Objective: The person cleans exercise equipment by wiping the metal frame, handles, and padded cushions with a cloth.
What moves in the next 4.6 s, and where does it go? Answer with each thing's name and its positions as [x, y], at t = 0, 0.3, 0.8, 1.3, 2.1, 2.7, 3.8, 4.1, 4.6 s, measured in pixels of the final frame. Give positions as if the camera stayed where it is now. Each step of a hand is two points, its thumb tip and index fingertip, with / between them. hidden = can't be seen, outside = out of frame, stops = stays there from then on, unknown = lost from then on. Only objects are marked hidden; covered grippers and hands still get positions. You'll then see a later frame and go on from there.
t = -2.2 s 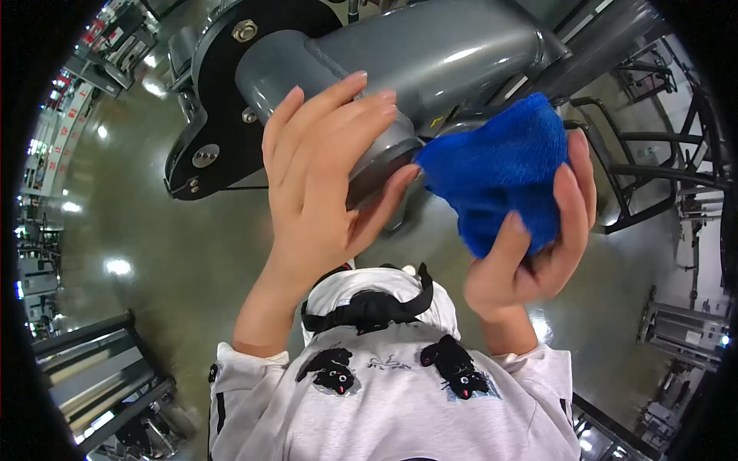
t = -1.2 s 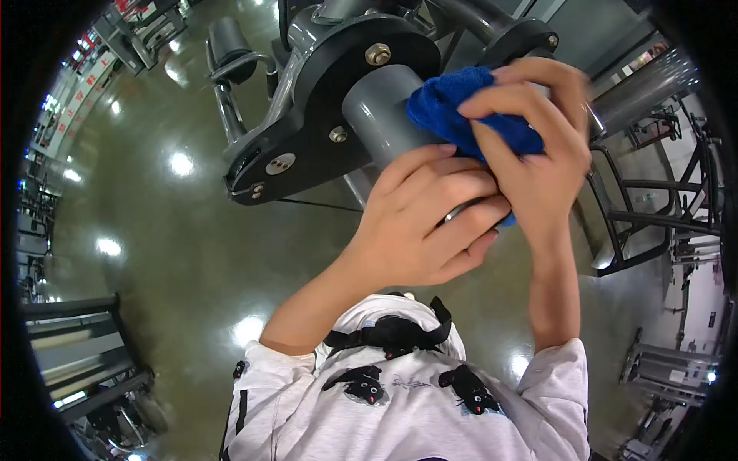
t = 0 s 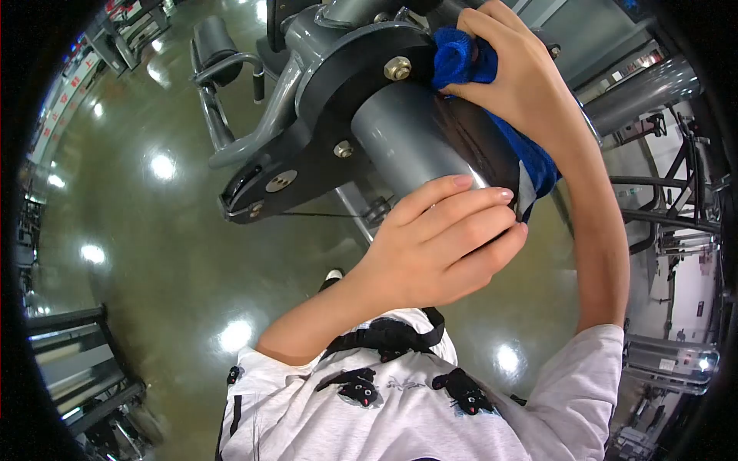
blue cleaning cloth: [473, 67] [525, 121] [378, 54] [534, 121] [434, 205] [401, 172] [571, 160] [581, 119] [591, 158]
left hand: [485, 243]/[517, 235] [485, 244]/[521, 235] [491, 254]/[531, 248] [492, 265]/[530, 249] [390, 321]/[324, 288] [403, 310]/[366, 295] [514, 265]/[523, 224] [525, 246]/[518, 216] [503, 247]/[479, 226]
right hand: [469, 75]/[471, 42] [497, 52]/[497, 29] [409, 60]/[374, 19] [547, 95]/[543, 75] [403, 284]/[404, 240] [414, 246]/[420, 223] [529, 214]/[543, 180] [569, 135]/[577, 117] [594, 163]/[601, 150]

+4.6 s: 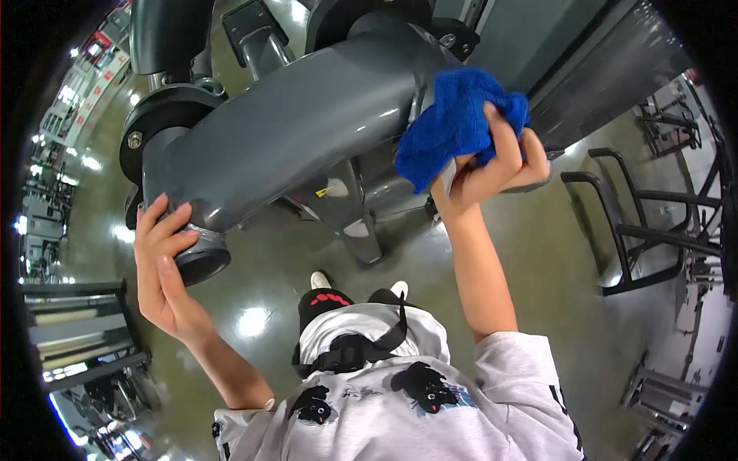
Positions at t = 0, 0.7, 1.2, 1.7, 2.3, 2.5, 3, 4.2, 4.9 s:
blue cleaning cloth: [458, 121] [524, 173] [489, 120] [490, 126] [507, 117] [480, 102] [443, 60] [365, 48] outside
left hand: [161, 253]/[189, 233] [292, 168]/[250, 107] [396, 162]/[365, 101] [416, 148]/[417, 109] [443, 146]/[428, 114] [435, 146]/[431, 113] [437, 151]/[436, 111] [419, 150]/[413, 114] [409, 148]/[409, 112]
right hand: [465, 129]/[487, 105] [544, 181]/[561, 163] [463, 134]/[487, 95] [476, 130]/[477, 91] [494, 116]/[478, 68] [480, 106]/[441, 78] [434, 39]/[420, 20] [345, 21]/[314, 9] outside

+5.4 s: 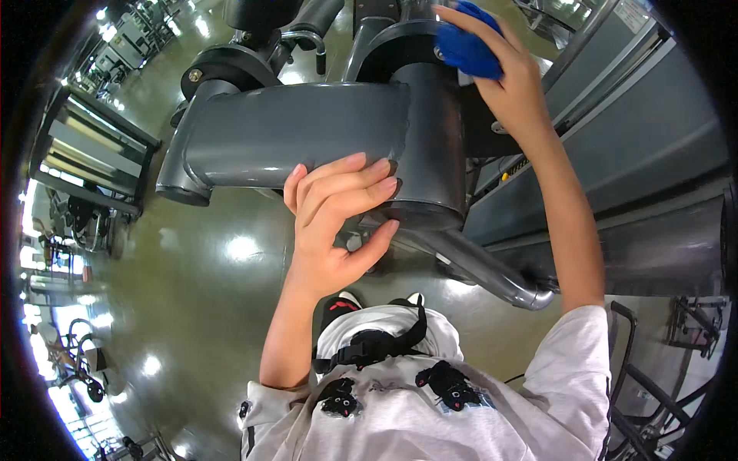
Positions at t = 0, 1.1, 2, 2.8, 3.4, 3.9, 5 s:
blue cleaning cloth: [468, 46] [484, 107] [488, 105] [447, 142] [427, 158] hidden [404, 175]
left hand: [383, 221]/[389, 186] [366, 221]/[363, 183] [349, 219]/[326, 175] [351, 221]/[303, 167] [362, 216]/[314, 158] [355, 214]/[315, 157] [353, 209]/[319, 157]
right hand: [460, 62]/[439, 12] [473, 144]/[467, 107] [467, 128]/[449, 104] [394, 161]/[386, 145] [424, 170]/[446, 146] [398, 152]/[384, 136] [402, 187]/[413, 158]

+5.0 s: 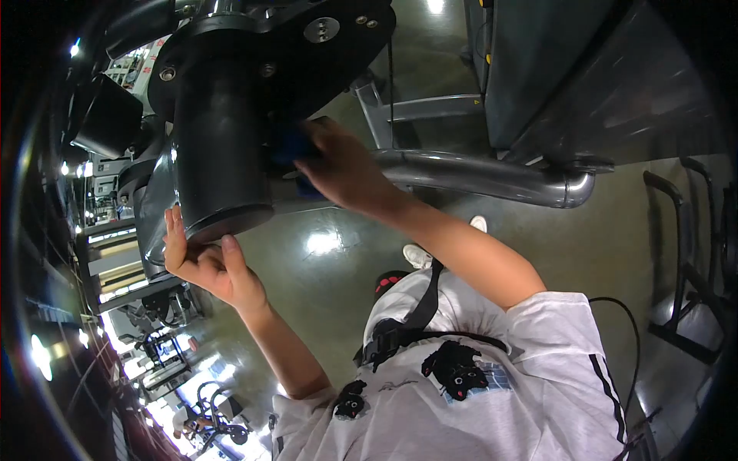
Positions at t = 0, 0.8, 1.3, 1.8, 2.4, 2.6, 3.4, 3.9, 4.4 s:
blue cleaning cloth: [293, 148] [343, 108] [358, 84] [348, 85] [279, 30] [316, 27] [396, 173] [365, 181] [404, 159]
left hand: [222, 230]/[170, 220] [244, 225]/[184, 213] [243, 227]/[185, 218] [242, 231]/[187, 216] [247, 228]/[190, 215] [246, 228]/[193, 214] [246, 268]/[261, 258] [347, 259]/[357, 259] [354, 246]/[363, 247]
right hand: [297, 160]/[294, 125] [332, 140]/[295, 114] [368, 90]/[389, 41] [360, 96]/[343, 64] [309, 35]/[259, 12] [351, 34]/[303, 6] [367, 196]/[345, 168] [329, 167]/[330, 160] [409, 168]/[404, 145]

